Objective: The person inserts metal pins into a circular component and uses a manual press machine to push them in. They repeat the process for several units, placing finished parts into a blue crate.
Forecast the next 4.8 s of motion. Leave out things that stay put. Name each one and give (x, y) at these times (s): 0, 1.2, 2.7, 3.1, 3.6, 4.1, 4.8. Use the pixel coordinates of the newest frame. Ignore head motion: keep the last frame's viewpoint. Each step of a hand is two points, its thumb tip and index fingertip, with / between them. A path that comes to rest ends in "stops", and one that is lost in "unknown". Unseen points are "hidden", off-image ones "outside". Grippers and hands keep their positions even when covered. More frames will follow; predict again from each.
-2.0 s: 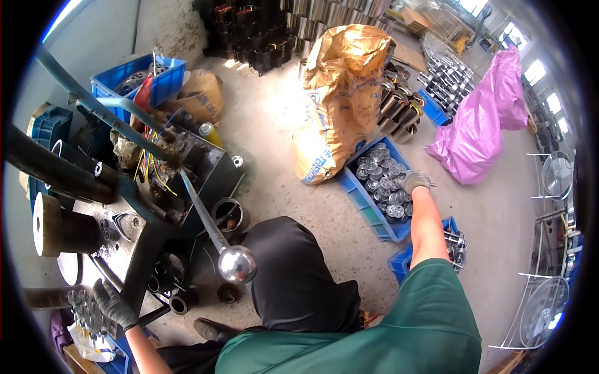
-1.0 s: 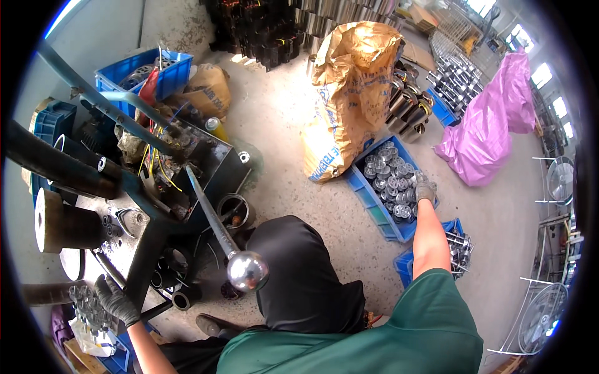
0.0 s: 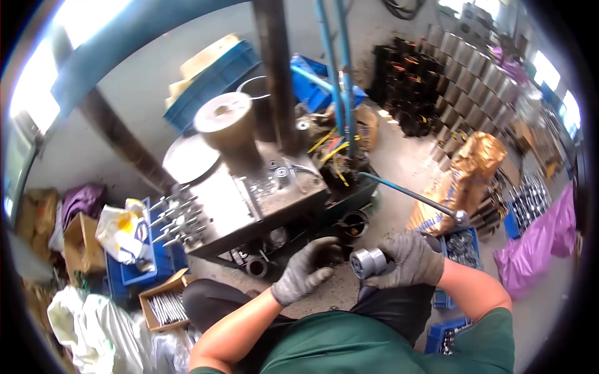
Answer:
press lever with ball knob: (414, 194) (414, 194) (414, 194) (414, 194) (414, 194) (414, 194) (402, 169)
round slotted metal rotor: (376, 261) (330, 262) (291, 211) (267, 140) (232, 98) (226, 105) (226, 105)
round slotted metal rotor: (361, 264) hidden (265, 236) stops
steel shaft pin: hidden (293, 269) (313, 238) (300, 232) (297, 229) (292, 225) (208, 149)
thick steel pressing sleeve: (248, 199) (248, 199) (248, 199) (248, 199) (251, 198) (255, 197) (156, 157)
left hand: (334, 273)/(335, 239) (295, 265)/(312, 264) (322, 250)/(323, 241) (310, 238)/(311, 235) (301, 231)/(304, 234) (301, 227)/(302, 227) (221, 142)/(200, 124)
right hand: (368, 282)/(382, 258) (339, 268)/(323, 262) (294, 225)/(294, 201) (271, 152)/(275, 124) (231, 105)/(238, 86) (317, 157)/(321, 145) (417, 143)/(424, 134)

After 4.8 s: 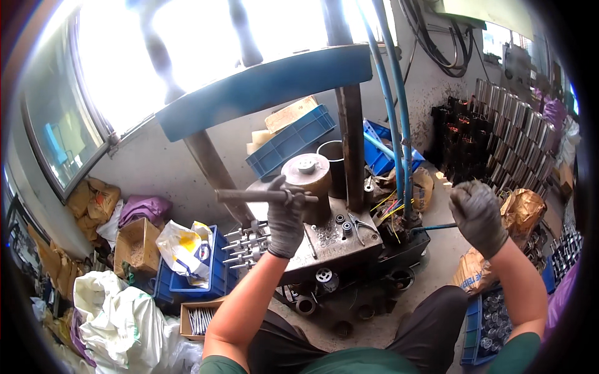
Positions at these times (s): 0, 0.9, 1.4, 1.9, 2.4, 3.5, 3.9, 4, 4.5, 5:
press lever with ball knob: (442, 226) (435, 219) (438, 255) (437, 262) (438, 259) (436, 262) (436, 256) stops
steel shaft pin: (294, 198) (295, 149) (298, 151) (300, 149) (306, 148) (307, 149) (307, 149) (307, 151) hidden hidden
thick steel pressing sleeve: (246, 195) (283, 109) (285, 112) (290, 111) (297, 114) (301, 108) (300, 112) (300, 113) (300, 117) (300, 120)
left hand: (305, 195)/(289, 178) (295, 145)/(293, 137) (303, 145)/(305, 149) (304, 146)/(305, 148) (307, 145)/(307, 144) (311, 144)/(311, 145) (313, 144)/(312, 145) (310, 141)/(310, 143) stops
right hand: (453, 205)/(458, 197) (442, 187)/(448, 180) (446, 297)/(453, 290) (447, 301)/(456, 300) (450, 299)/(457, 297) (448, 310)/(451, 302) (454, 294)/(455, 286) (454, 296)/(456, 289) (450, 302)/(457, 297) (456, 297)/(456, 291)

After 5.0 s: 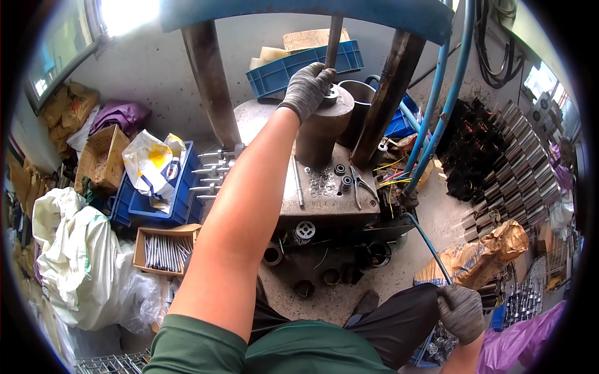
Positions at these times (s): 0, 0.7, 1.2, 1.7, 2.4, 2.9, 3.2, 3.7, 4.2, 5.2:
press lever with ball knob: (433, 252) (438, 241) (457, 198) (459, 213) (447, 246) stops
round slotted metal rotor: (330, 94) (330, 94) (330, 94) (327, 163) (319, 246) (285, 256) (239, 225) (240, 218) stops
steel shaft pin: hidden hidden hidden hidden (315, 233) (270, 239) (225, 221) stops
steel shaft pin: (298, 182) (298, 182) (298, 182) (298, 182) (298, 182) (298, 182) (298, 182) (298, 182) (298, 182) (338, 220)
thick steel pressing sleeve: (333, 43) (333, 44) (331, 42) (339, 133) (308, 190) stops
small ring bearing: (345, 188) (345, 188) (345, 188) (345, 188) (345, 188) (345, 188) (345, 188) (345, 188) (347, 186) (354, 203)
left hand: (333, 71)/(333, 75) (334, 73)/(335, 69) (334, 71)/(334, 68) (335, 167)/(344, 161) (316, 211)/(323, 225) (265, 223)/(276, 229) (212, 209)/(224, 209) (211, 216)/(226, 216) (296, 215)/(299, 200) (339, 249)/(342, 240)
right hand: (440, 302)/(441, 295) (465, 270)/(465, 259) (497, 142)/(494, 133) (483, 179)/(492, 174) (367, 251)/(358, 243) (373, 235)/(359, 226) (364, 231)/(355, 224) (358, 212)/(353, 201) (351, 191)/(352, 176) (360, 209)/(355, 196)

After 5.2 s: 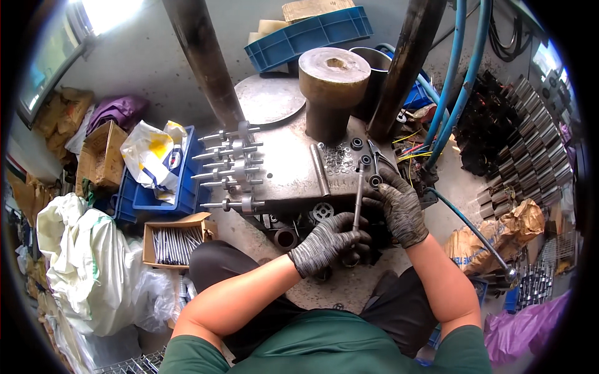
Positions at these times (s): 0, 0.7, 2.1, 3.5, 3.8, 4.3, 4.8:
press lever with ball knob: (473, 227) (473, 227) (473, 227) (473, 227) (473, 227) (468, 223) (486, 201)
round slotted metal rotor: (323, 212) (323, 212) hidden (342, 66) (341, 57) stops
steel shaft pin: (358, 201) (369, 211) (312, 194) (339, 207) (342, 209) (330, 196) (302, 48)
thick steel pressing sleeve: (319, 169) (319, 169) (319, 169) (326, 169) (329, 170) (327, 145) (241, 25)
small ring bearing: (375, 181) (377, 189) (309, 187) (334, 196) (336, 196) (329, 186) (291, 40)
left hand: (361, 234)/(363, 223) (363, 242)/(368, 231) (318, 205)/(326, 200) (347, 210)/(347, 208) (348, 208)/(348, 207) (335, 199)/(334, 189) (307, 40)/(294, 27)
right hand: (382, 188)/(375, 173) (386, 182)/(374, 179) (326, 215)/(325, 218) (354, 78)/(351, 70) (351, 66)/(349, 59) (481, 239)/(483, 231) (508, 179)/(517, 160)

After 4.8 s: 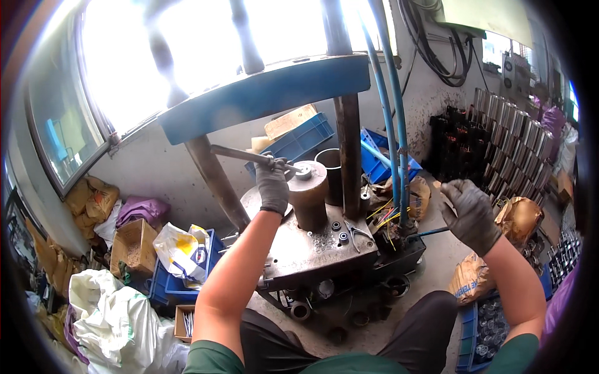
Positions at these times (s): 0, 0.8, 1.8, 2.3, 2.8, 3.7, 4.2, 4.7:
press lever with ball knob: (435, 231) (431, 226) (437, 266) (436, 266) (436, 266) (437, 249) (438, 263) (440, 268)
steel shaft pin: (283, 165) (294, 154) (304, 151) (306, 152) (306, 153) (303, 155) (305, 155) hidden
thick steel pressing sleeve: (240, 154) (280, 117) (297, 112) (299, 109) (301, 113) (299, 116) stops
small ring bearing: (273, 163) (290, 142) (302, 141) (303, 139) (305, 143) (302, 146) (303, 146) hidden
left hand: (283, 161)/(273, 154) (295, 149)/(294, 141) (309, 152)/(309, 151) (310, 151)/(308, 148) (311, 153)/(311, 150) (310, 153)/(309, 150) (311, 154)/(309, 151) (307, 146)/(307, 148)
right hand: (444, 206)/(447, 187) (436, 191)/(442, 185) (446, 302)/(448, 293) (447, 306)/(448, 300) (445, 303)/(449, 300) (459, 255)/(456, 243) (447, 301)/(450, 295) (445, 311)/(452, 308)

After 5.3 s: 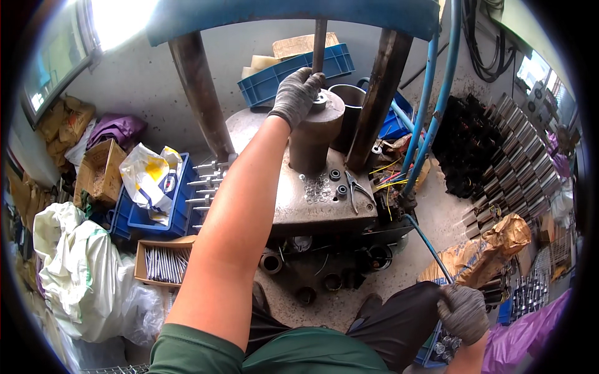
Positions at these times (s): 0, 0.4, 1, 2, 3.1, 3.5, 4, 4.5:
press lever with ball knob: (433, 252) (433, 251) (437, 241) (449, 214) (450, 245) stops
round slotted metal rotor: hidden hidden hidden hidden (305, 275) (268, 201) (228, 150) (230, 148)
round slotted metal rotor: (319, 100) (319, 100) (319, 100) hidden (305, 276) (268, 201) (227, 150) (230, 148)
steel shaft pin: hidden hidden hidden hidden (305, 257) (248, 187) (215, 152) (215, 150)
thick steel pressing sleeve: (319, 47) (319, 48) (322, 47) (337, 150) (300, 200) stops
left hand: (323, 76)/(322, 78) (323, 78)/(322, 81) (324, 77)/(324, 75) (334, 157)/(335, 134) (310, 236)/(314, 251) (244, 175)/(246, 176) (200, 148)/(207, 149) (158, 238)/(158, 237)
right hand: (440, 304)/(443, 294) (442, 302)/(442, 291) (463, 272)/(466, 257) (482, 184)/(486, 177) (343, 249)/(341, 239) (348, 228)/(347, 222) (347, 217)/(346, 209) (350, 198)/(350, 186)

